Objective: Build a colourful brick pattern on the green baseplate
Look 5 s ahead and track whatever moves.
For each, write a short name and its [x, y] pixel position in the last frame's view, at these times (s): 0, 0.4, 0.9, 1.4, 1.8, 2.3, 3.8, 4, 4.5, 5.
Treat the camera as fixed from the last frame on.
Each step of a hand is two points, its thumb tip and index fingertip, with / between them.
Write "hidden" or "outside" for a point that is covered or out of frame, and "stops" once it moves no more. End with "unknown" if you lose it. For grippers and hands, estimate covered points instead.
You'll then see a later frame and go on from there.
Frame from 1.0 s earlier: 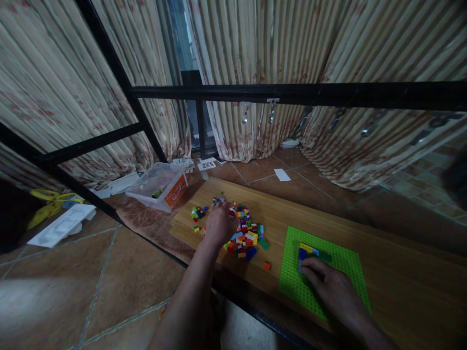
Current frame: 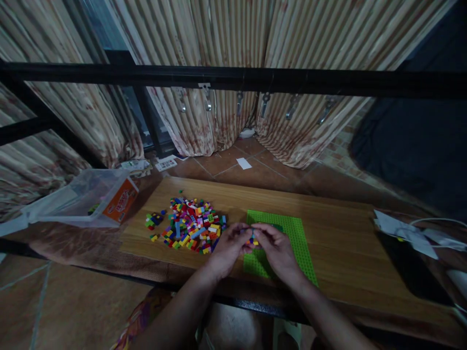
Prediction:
clump of blue, yellow and pink bricks: [252, 239] [252, 235] [255, 234] [260, 235] [260, 237] [263, 233] [260, 239] [258, 238] [259, 238] [268, 238]
left hand: [255, 233]/[252, 232] [257, 236]/[258, 234] [262, 235]/[262, 233] [262, 232]/[263, 232] [261, 229]/[262, 231] [264, 229]/[261, 231] [261, 228]/[259, 232] [257, 230]/[256, 230] [262, 231]/[258, 237] [259, 229]/[256, 235]
right hand: [255, 232]/[250, 228] [259, 227]/[256, 238] [266, 225]/[261, 232] [266, 226]/[255, 230] [265, 223]/[259, 229] [270, 223]/[263, 228] [262, 228]/[260, 234] [264, 227]/[262, 236] [260, 230]/[257, 227] [265, 229]/[264, 230]

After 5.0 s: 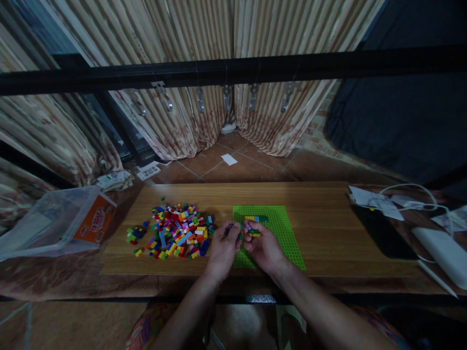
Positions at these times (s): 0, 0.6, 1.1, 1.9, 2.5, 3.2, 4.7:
clump of blue, yellow and pink bricks: [252, 231] [244, 234] [245, 237] [246, 233] [239, 234] [239, 235] hidden
left hand: [241, 225]/[240, 231] [245, 237]/[250, 223] [236, 231]/[244, 221] [242, 237]/[244, 233] [240, 234]/[241, 234] [211, 228]/[212, 228] [186, 221]/[187, 214]
right hand: [248, 224]/[247, 224] [245, 226]/[243, 225] [245, 224]/[244, 223] [247, 222]/[240, 220] [238, 225]/[240, 230] [234, 225]/[230, 227] [189, 231]/[191, 227]

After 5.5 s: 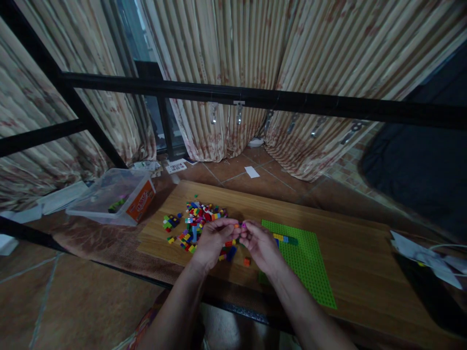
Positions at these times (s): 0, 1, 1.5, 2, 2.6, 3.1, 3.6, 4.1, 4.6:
left hand: [240, 225]/[238, 223] [204, 227]/[208, 228] [206, 231]/[211, 230] [226, 214]/[228, 221] [227, 214]/[230, 222] [229, 226]/[233, 220] [237, 226]/[241, 223] [209, 227]/[213, 228] [209, 231]/[210, 227]
right hand: [246, 224]/[245, 225] [231, 237]/[225, 239] [229, 232]/[225, 222] [229, 220]/[230, 218] [234, 224]/[234, 220] [234, 217]/[228, 217] [240, 214]/[234, 223] [225, 220]/[225, 223] [219, 220]/[216, 213]

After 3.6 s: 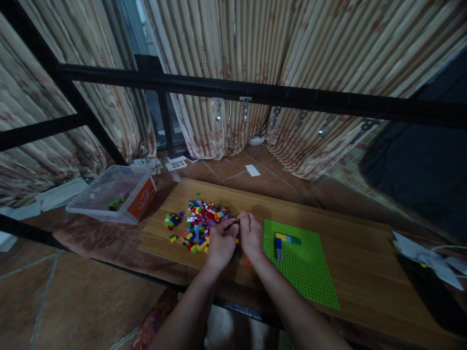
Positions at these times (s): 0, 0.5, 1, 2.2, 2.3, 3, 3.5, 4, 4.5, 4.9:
left hand: [240, 226]/[244, 222] [212, 226]/[215, 227] [211, 230]/[212, 226] [230, 215]/[232, 221] [231, 215]/[232, 220] [228, 218]/[229, 215] [236, 220]/[235, 223] [221, 220]/[223, 220] [211, 230]/[213, 226] [198, 224]/[202, 223]
right hand: [243, 213]/[236, 222] [228, 219]/[228, 222] [221, 219]/[218, 212] [229, 217]/[229, 219] [232, 217]/[232, 218] [228, 214]/[228, 219] [234, 214]/[233, 223] [228, 209]/[227, 217] [219, 218]/[216, 220] [217, 213]/[212, 215]

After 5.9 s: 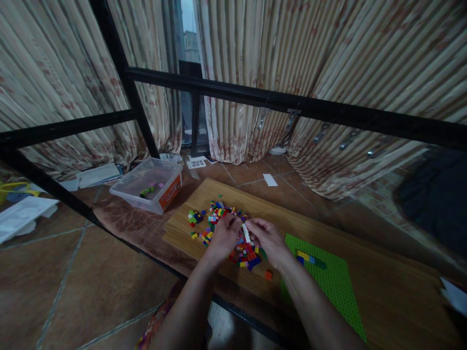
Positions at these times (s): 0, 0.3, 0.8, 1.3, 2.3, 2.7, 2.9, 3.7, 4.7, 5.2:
long white brick: [246, 233] [250, 236] [253, 230] [252, 229] [256, 229] stops
small lime green brick: hidden [244, 223] [245, 226] [247, 229] [259, 229] hidden hidden hidden hidden hidden
left hand: [242, 218]/[242, 226] [253, 224]/[248, 228] [255, 230]/[252, 229] [254, 235]/[257, 232] [259, 234]/[263, 232] [251, 230]/[251, 234] [245, 236]/[245, 237] [220, 214]/[222, 214] [238, 214]/[242, 220] [247, 220]/[248, 215]
right hand: [246, 221]/[244, 228] [251, 225]/[251, 232] [254, 223]/[255, 229] [258, 226]/[258, 227] [260, 231]/[261, 234] [261, 232]/[263, 237] [263, 240]/[262, 243] [247, 227]/[241, 226] [247, 220]/[244, 214] [251, 215]/[245, 217]

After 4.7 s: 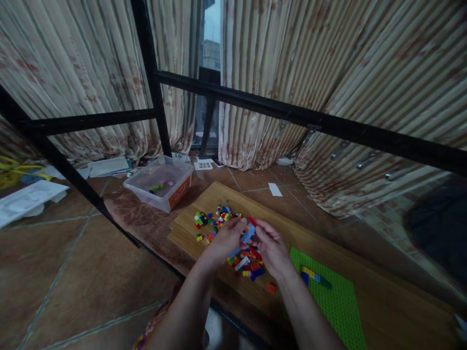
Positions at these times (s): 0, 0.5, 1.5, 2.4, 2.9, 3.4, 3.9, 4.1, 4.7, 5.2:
small orange brick: [271, 288] [271, 288] [271, 288] [271, 288] [271, 288] [271, 288] [272, 286] [265, 272] [237, 248] hidden
long light blue brick: [249, 233] [254, 226] [245, 230] [263, 242] [272, 254] [264, 245] stops
left hand: [247, 220]/[250, 227] [255, 228]/[256, 223] [246, 220]/[246, 222] [257, 225]/[259, 232] [241, 232]/[243, 225] [234, 234]/[240, 223] [233, 226]/[234, 221] [234, 223]/[234, 219] [209, 207]/[208, 203] [209, 211]/[209, 210]
right hand: [256, 227]/[253, 222] [260, 223]/[253, 224] [254, 241]/[251, 230] [268, 243]/[261, 236] [277, 254]/[272, 246] [267, 251]/[262, 240] [274, 289]/[270, 278] [268, 277]/[267, 264] [234, 248]/[231, 241] [222, 238]/[217, 235]

